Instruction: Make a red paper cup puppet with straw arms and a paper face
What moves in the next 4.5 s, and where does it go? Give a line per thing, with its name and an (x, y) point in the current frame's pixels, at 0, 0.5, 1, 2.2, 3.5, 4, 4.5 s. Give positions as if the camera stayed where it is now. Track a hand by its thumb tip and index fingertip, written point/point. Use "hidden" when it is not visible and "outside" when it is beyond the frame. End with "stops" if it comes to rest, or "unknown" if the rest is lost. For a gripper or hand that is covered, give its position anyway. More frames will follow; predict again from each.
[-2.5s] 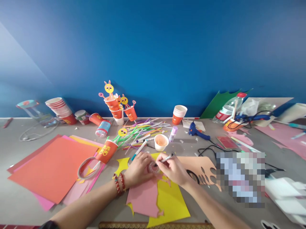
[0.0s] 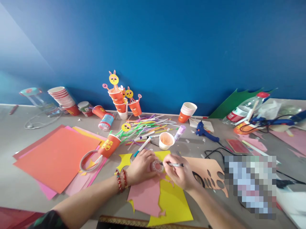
white pen with black tip: (173, 165) (168, 161) (166, 160) (155, 155) (173, 157) (179, 190) (177, 190)
small clear tape roll: (157, 166) (156, 166) (156, 166) (156, 167) (157, 166) (156, 164) (153, 175)
left hand: (158, 172)/(160, 161) (156, 172)/(160, 161) (159, 173)/(160, 161) (159, 176)/(158, 160) (159, 174)/(160, 161) (159, 171)/(158, 158) (156, 183)/(158, 169)
right hand: (165, 162)/(165, 167) (161, 161)/(162, 166) (160, 160)/(162, 165) (157, 160)/(158, 164) (167, 157)/(169, 162) (174, 183)/(164, 174) (172, 181)/(164, 176)

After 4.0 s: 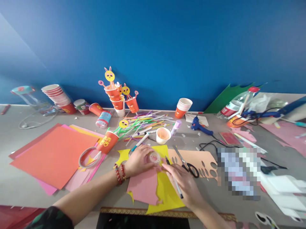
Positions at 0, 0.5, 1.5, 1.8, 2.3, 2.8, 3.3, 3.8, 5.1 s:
white pen with black tip: (175, 180) (174, 180) (175, 178) (174, 177) (175, 177) (175, 177) (175, 177) (183, 172) (165, 165)
small clear tape roll: (154, 158) (151, 168) stops
left hand: (156, 164)/(156, 152) (153, 175)/(155, 162) (152, 174)/(155, 162) (153, 175)/(156, 162) stops
right hand: (170, 174)/(161, 166) (168, 173)/(161, 169) (169, 171)/(163, 168) (169, 170)/(163, 168) (170, 170)/(163, 168) (170, 170)/(163, 168) (170, 170)/(163, 168) (174, 167)/(167, 163) (158, 164)/(158, 170)

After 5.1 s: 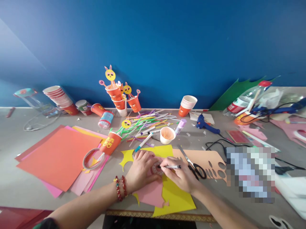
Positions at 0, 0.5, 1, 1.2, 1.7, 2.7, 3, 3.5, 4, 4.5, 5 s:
white pen with black tip: (170, 167) (166, 176) (165, 169) (171, 162) (167, 161) (155, 152) (156, 154) (153, 158) (158, 162) (165, 160) (160, 167)
right hand: (164, 166)/(163, 171) (163, 172)/(165, 178) (163, 166)/(164, 172) (165, 162)/(168, 170) (162, 162)/(164, 169) (158, 161)/(159, 166) (158, 160)/(159, 166) (157, 161)/(155, 163) (160, 164)/(160, 167) (162, 163)/(162, 167) (160, 167)/(160, 169)

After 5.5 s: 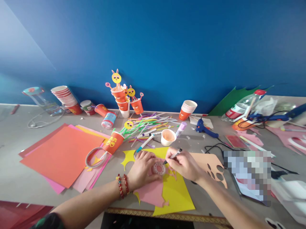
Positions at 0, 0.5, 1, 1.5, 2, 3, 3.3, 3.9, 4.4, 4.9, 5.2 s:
white pen with black tip: (173, 156) (174, 174) (182, 173) (197, 146) (208, 158) (193, 167) (192, 172) (199, 180) (196, 187) (201, 205) (201, 208)
small clear tape roll: (159, 169) (159, 168) (168, 165) (190, 142) stops
black pen cap: hidden hidden hidden hidden hidden hidden hidden (162, 154) (169, 170) (174, 200) (174, 203)
left hand: (161, 178)/(162, 161) (161, 175)/(163, 162) (160, 177)/(159, 155) (157, 175)/(160, 159) (156, 167)/(158, 161) (150, 150)/(153, 150) (157, 139)/(158, 140) (162, 154)/(162, 154) (167, 169)/(168, 168) (170, 204)/(167, 204) (166, 207)/(166, 207)
right hand: (168, 158)/(170, 164) (170, 175)/(162, 167) (176, 173)/(171, 168) (192, 147)/(191, 143) (201, 153)/(198, 148) (190, 164)/(183, 164) (188, 168)/(183, 168) (196, 175)/(188, 176) (189, 180)/(181, 181) (190, 194)/(185, 204) (191, 195)/(184, 205)

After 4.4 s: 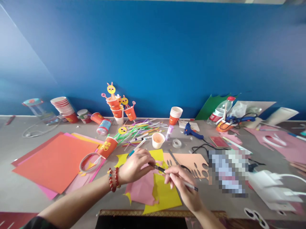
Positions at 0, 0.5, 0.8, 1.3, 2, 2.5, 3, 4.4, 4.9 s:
white pen with black tip: (178, 179) (180, 192) (180, 196) (134, 139) (150, 145) stops
pink paper sheet with cutouts: (142, 185) (142, 185) (142, 185) (142, 185) (142, 185) (140, 179) (139, 180) (151, 180) (141, 172)
black-handled scissors: (178, 165) (178, 165) (178, 165) (178, 165) (179, 167) (180, 167) (185, 165) (182, 164) (185, 163)
black pen cap: (157, 167) (159, 192) (161, 196) (141, 139) (149, 148) stops
left hand: (154, 166)/(155, 165) (154, 194)/(152, 194) (153, 198)/(152, 198) (137, 140)/(137, 139) (146, 169)/(145, 161) (141, 169)/(142, 159) (140, 161)/(144, 158) (141, 169)/(144, 150) (114, 161)/(143, 159)
right hand: (172, 173)/(166, 175) (171, 184)/(168, 193) (172, 185)/(168, 195) (168, 172)/(163, 174) (180, 175)/(177, 178) (184, 173)/(185, 171) (187, 171)/(190, 175) (170, 171)/(173, 166) (172, 168)/(177, 165)

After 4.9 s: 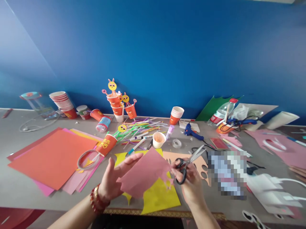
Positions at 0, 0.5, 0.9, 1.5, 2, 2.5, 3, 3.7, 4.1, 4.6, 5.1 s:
pink paper sheet with cutouts: (145, 173) (145, 171) (144, 184) (138, 173) (141, 181) (142, 185) (142, 186) (143, 186) (143, 187) (142, 187) (138, 186)
black-handled scissors: (185, 163) (182, 163) (175, 166) (174, 186) (166, 186) (162, 180) stops
left hand: (114, 159)/(143, 158) (134, 185)/(136, 182) (142, 180)/(144, 180) (137, 170)/(140, 174) (139, 170)/(142, 171) (140, 173)/(144, 173) (141, 174)/(144, 176) stops
right hand: (172, 169)/(177, 165) (169, 170)/(174, 165) (164, 174)/(168, 170) (173, 198)/(179, 200) (168, 197)/(168, 199) (163, 190)/(163, 194) (162, 187)/(163, 192) (161, 186)/(162, 191) (161, 186)/(163, 191) (163, 187)/(165, 193) (164, 189)/(169, 196)

